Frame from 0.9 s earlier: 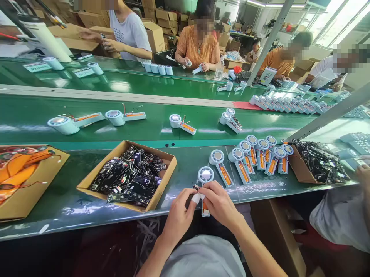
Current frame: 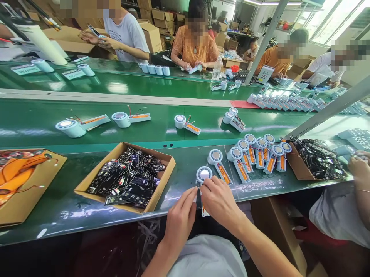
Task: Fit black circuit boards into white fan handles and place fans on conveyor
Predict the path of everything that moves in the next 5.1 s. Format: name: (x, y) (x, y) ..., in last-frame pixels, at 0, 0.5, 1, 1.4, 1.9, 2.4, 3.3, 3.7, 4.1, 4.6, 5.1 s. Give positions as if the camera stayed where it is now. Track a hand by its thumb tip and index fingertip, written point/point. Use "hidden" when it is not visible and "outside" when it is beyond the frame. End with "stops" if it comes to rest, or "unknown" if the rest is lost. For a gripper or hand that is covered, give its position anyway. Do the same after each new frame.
white handheld fan: (205, 187) (204, 187) (204, 187) (204, 188) (205, 188) (203, 190) (204, 190) (201, 181) (202, 185) stops
black circuit board: (194, 192) (188, 197) (189, 199) (186, 196) (191, 194) (187, 196) (187, 199) (185, 198) (215, 207) (216, 192) (203, 209)
left hand: (191, 200)/(199, 190) (190, 197)/(196, 188) (190, 197)/(199, 189) (191, 195)/(198, 191) (187, 197)/(197, 184) (186, 197)/(191, 183) (190, 198)/(198, 191) (192, 195)/(199, 191) (205, 195)/(205, 191) (199, 189)/(203, 184) (199, 188)/(202, 191)
right hand: (205, 189)/(203, 197) (203, 189)/(204, 196) (203, 189)/(202, 194) (203, 188)/(194, 190) (210, 196)/(201, 199) (200, 189)/(197, 190) (203, 189)/(195, 188) (202, 187)/(194, 187) (205, 189)/(203, 189) (209, 192)/(211, 184) (202, 213)/(209, 218)

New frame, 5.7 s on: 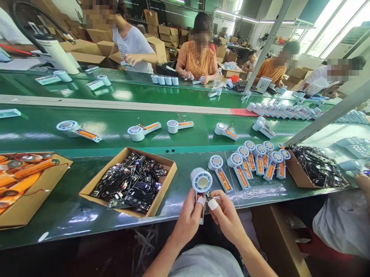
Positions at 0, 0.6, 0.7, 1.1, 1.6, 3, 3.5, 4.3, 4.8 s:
white handheld fan: (201, 189) (199, 185) (199, 185) (197, 182) (200, 174) stops
black circuit board: (208, 200) (203, 198) (203, 197) (201, 199) (203, 179) (193, 183) stops
white handheld fan: (219, 171) (219, 171) (219, 171) (219, 171) (219, 171) (224, 187) (224, 187) (223, 184) (224, 189)
black circuit board: hidden hidden hidden hidden hidden (192, 186) (200, 197) (212, 198) (210, 195)
left hand: (200, 196)/(205, 189) (199, 191)/(200, 183) (199, 190)/(200, 183) (199, 187)/(201, 181) (189, 187)/(194, 190) (196, 182)/(196, 178) (204, 199)/(206, 190) (218, 201)/(219, 197) (217, 199)/(217, 193)
right hand: (209, 202)/(208, 204) (206, 204)/(205, 184) (206, 204)/(204, 183) (206, 206)/(199, 185) (207, 191)/(202, 174) (231, 182)/(225, 178) (233, 193)/(226, 187) (222, 200)/(222, 204) (223, 205)/(223, 211)

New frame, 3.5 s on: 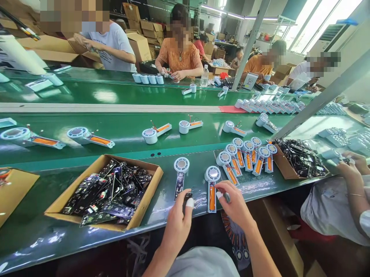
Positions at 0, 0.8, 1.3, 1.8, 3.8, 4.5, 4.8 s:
black circuit board: (187, 200) (201, 200) (199, 196) (205, 194) hidden (194, 198) (196, 202)
left hand: (191, 202)/(194, 192) (207, 202)/(208, 198) (206, 200)/(206, 194) (211, 200)/(209, 191) unknown
right hand: (222, 192)/(214, 187) (211, 200)/(211, 204) (211, 206)/(212, 212) (212, 194)/(214, 189) (206, 197)/(201, 202) (209, 198)/(200, 200) (209, 198)/(201, 200)

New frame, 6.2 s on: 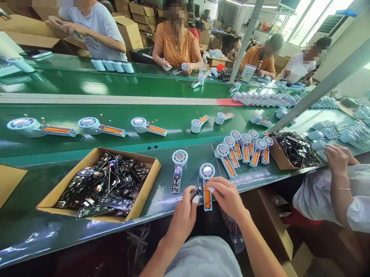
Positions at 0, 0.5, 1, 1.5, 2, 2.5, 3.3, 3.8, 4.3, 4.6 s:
left hand: (195, 198)/(198, 190) (197, 195)/(202, 200) (199, 196)/(204, 197) (196, 200)/(198, 191) (195, 200)/(200, 190) (194, 199)/(200, 191) (191, 195)/(196, 181) (194, 199)/(200, 187) (194, 193)/(201, 185) (196, 192)/(204, 186)
right hand: (213, 187)/(204, 187) (206, 194)/(195, 193) (207, 192)/(200, 195) (207, 190)/(200, 192) (208, 190)/(200, 191) (206, 191)/(201, 190) (208, 187)/(199, 185) (206, 187)/(199, 188) (205, 184)/(197, 183) (204, 183)/(198, 183)

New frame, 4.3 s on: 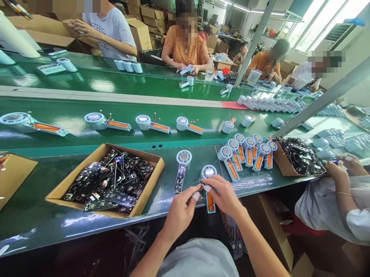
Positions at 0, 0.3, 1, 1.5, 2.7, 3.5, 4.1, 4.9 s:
black circuit board: (180, 178) (180, 178) (180, 178) (180, 178) (180, 178) (180, 178) (180, 178) (190, 176)
white handheld fan: (209, 185) (211, 186) (209, 187) (206, 191) (201, 186) (205, 184) (202, 177) (200, 162)
black circuit board: (195, 193) (196, 195) (218, 208) (222, 208) (211, 203) (210, 196) (205, 186) (202, 169)
left hand: (196, 194)/(204, 186) (198, 193)/(206, 188) (205, 192)/(205, 186) (213, 197)/(211, 187) (204, 189)/(201, 182) (204, 188)/(204, 183) (203, 184)/(201, 176) (180, 172)/(190, 175)
right hand: (207, 185)/(199, 184) (207, 184)/(200, 184) (213, 191)/(209, 189) (220, 196)/(217, 193) (214, 203)/(212, 206) (209, 199)/(209, 198) (208, 204)/(203, 181) (186, 183)/(193, 172)

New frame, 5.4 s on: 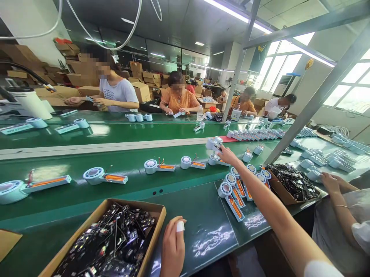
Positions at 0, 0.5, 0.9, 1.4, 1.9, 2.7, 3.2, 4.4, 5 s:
white handheld fan: (213, 145) (225, 150) stops
black circuit board: (212, 196) (227, 172) (238, 156) stops
white handheld fan: (218, 143) (235, 148) stops
white handheld fan: (219, 160) (219, 160) (198, 157) (172, 156) (178, 159) (225, 195) stops
white handheld fan: (191, 163) (191, 163) (194, 162) (167, 162) (171, 162) (215, 200) stops
white handheld fan: (158, 166) (158, 166) (158, 166) (156, 171) (157, 167) (206, 209) (201, 206) stops
white handheld fan: (103, 176) (103, 176) (103, 176) (103, 176) (103, 176) (103, 176) (135, 173) (196, 232) (197, 230)
left hand: (179, 226)/(185, 222) (179, 224)/(186, 224) (181, 223)/(187, 222) (179, 222)/(188, 222) (178, 218)/(183, 215) (196, 202)/(187, 192) (149, 246)/(155, 234) unknown
right hand: (218, 154)/(218, 152) (226, 160)/(224, 158) (197, 168)/(197, 162) (170, 175)/(174, 165) (174, 165)/(177, 161) (209, 224)/(209, 204) (141, 178)/(144, 171) (202, 230)/(192, 221) (201, 222)/(196, 217)

